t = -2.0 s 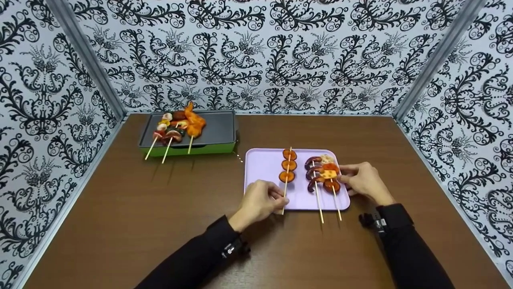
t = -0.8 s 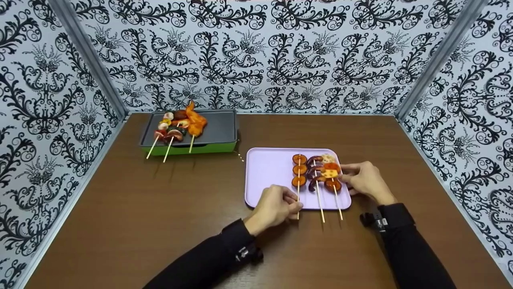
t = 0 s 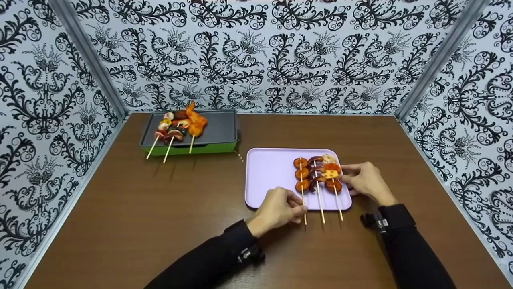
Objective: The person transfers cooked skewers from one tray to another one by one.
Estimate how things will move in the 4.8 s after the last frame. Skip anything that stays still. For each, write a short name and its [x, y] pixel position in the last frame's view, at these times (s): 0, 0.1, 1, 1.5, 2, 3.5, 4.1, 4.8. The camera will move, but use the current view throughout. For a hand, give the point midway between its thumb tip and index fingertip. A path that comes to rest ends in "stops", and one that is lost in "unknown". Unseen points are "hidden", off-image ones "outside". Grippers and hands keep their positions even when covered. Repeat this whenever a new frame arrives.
left hand: [307, 211] [307, 212] [294, 196] [266, 180] [241, 160] [193, 142] [192, 146] [202, 153]

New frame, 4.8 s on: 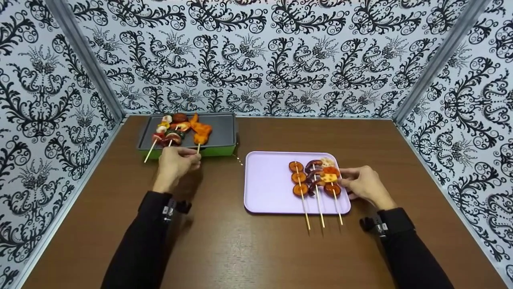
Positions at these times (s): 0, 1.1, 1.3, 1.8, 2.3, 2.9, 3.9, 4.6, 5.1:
orange chicken wing skewer: [201, 133] [219, 132] [226, 133] [243, 142] [254, 151] [271, 165] [290, 181] [295, 184] [295, 185]
left hand: [201, 157] [214, 161] [220, 165] [237, 177] [249, 187] [266, 201] [290, 216] [298, 218] [298, 219]

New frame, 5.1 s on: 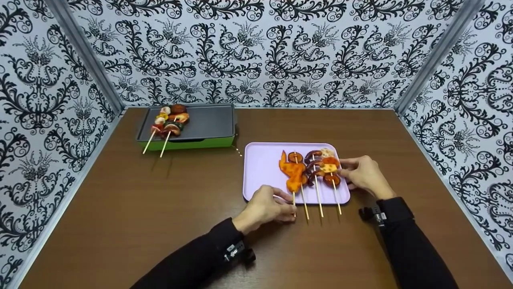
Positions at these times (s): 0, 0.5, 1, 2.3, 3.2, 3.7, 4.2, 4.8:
left hand: [297, 209] [294, 206] [283, 194] [220, 148] [174, 140] [167, 141] [167, 142] [173, 148]

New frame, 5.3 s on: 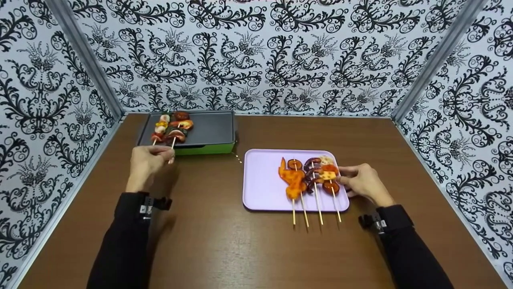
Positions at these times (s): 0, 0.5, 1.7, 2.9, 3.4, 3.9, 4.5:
skewer with mushroom, shrimp, green pepper and meat: [179, 127] [183, 127] [211, 124] [243, 136] [253, 145] [262, 155] [269, 165]
left hand: [174, 154] [178, 152] [204, 153] [232, 169] [242, 178] [250, 188] [259, 197]

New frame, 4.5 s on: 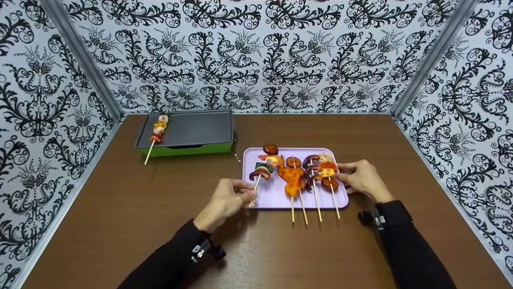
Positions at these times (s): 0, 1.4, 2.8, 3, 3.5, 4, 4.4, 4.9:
skewer with mushroom, shrimp, green pepper and meat: [267, 163] [277, 173] stops
left hand: [258, 195] [278, 208] [273, 210] [271, 208] [264, 196] [253, 180] [240, 167] [216, 154]

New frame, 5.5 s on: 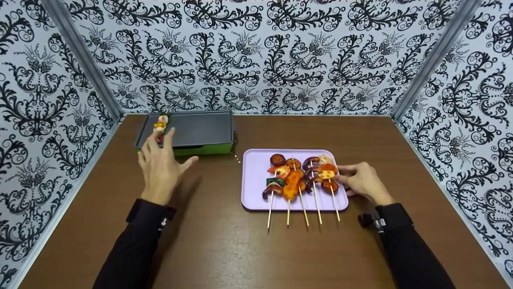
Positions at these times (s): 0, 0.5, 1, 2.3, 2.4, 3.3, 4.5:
left hand: [186, 146] [168, 145] [157, 146] [153, 154] [153, 155] [157, 156] [167, 152]

